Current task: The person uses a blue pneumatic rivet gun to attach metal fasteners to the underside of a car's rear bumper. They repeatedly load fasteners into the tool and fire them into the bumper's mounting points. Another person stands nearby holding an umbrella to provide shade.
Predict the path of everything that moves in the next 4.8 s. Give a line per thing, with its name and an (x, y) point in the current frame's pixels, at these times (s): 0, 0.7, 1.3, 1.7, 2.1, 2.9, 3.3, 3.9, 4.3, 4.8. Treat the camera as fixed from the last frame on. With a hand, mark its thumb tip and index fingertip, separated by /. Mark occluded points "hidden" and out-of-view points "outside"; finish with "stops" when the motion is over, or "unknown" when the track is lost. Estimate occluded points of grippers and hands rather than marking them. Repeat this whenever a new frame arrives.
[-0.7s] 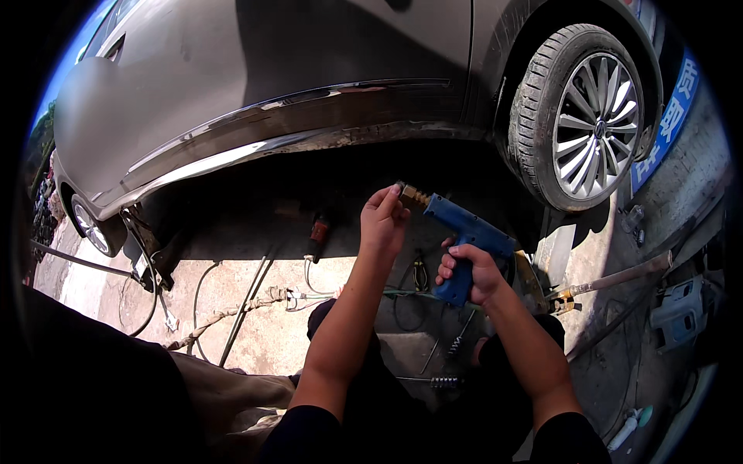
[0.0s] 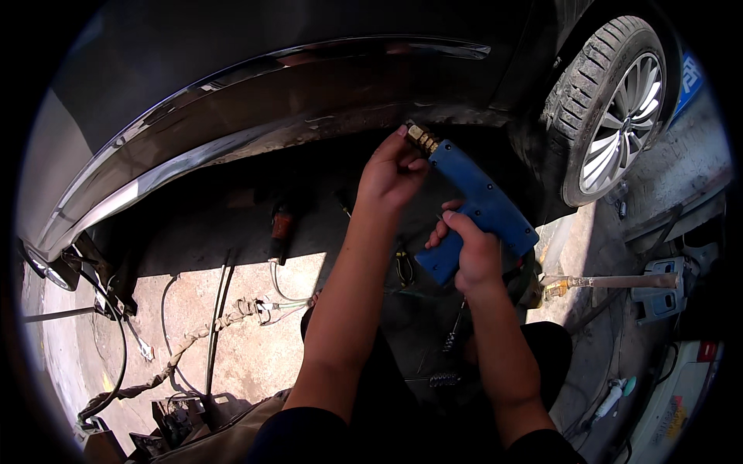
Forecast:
blue pistol-grip tool with brass tip: (478, 200) (477, 190) (484, 189) (476, 191) (473, 193) (470, 195) (471, 192) (479, 189) (505, 249) (497, 292)
left hand: (399, 131)/(404, 133) (397, 126)/(398, 131) (404, 125)/(400, 132) (396, 125)/(397, 133) (395, 127)/(396, 129) (392, 129)/(394, 132) (395, 128)/(393, 129) (400, 136)/(403, 135) (405, 211)/(413, 210) (397, 318)/(387, 305)
right hand: (449, 214)/(445, 209) (450, 205)/(445, 201) (453, 200)/(449, 194) (444, 205)/(442, 200) (440, 205)/(438, 198) (435, 208)/(434, 200) (435, 205)/(434, 200) (448, 204)/(444, 193) (503, 268)/(487, 271) (500, 307)/(489, 312)

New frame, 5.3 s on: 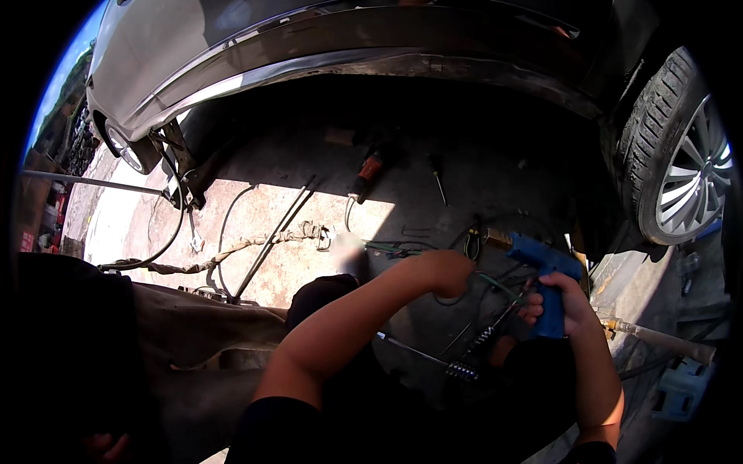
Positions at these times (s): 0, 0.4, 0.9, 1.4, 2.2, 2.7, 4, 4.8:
blue pistol-grip tool with brass tip: (548, 264) (534, 285) (520, 339) (523, 340) (518, 340) (528, 340) (477, 252) hidden
left hand: (455, 286)/(462, 276) (428, 274)/(437, 266) (407, 276)/(414, 265) (414, 277)/(417, 266) (422, 277)/(420, 264) (429, 272)/(425, 267) (216, 424)/(217, 424) (241, 440)/(237, 437)
right hand: (545, 278)/(533, 284) (528, 299)/(527, 306) (526, 360)/(540, 358) (531, 362)/(542, 360) (527, 362)/(540, 354) (537, 360)/(548, 336) (483, 267)/(494, 264) (487, 274)/(493, 274)

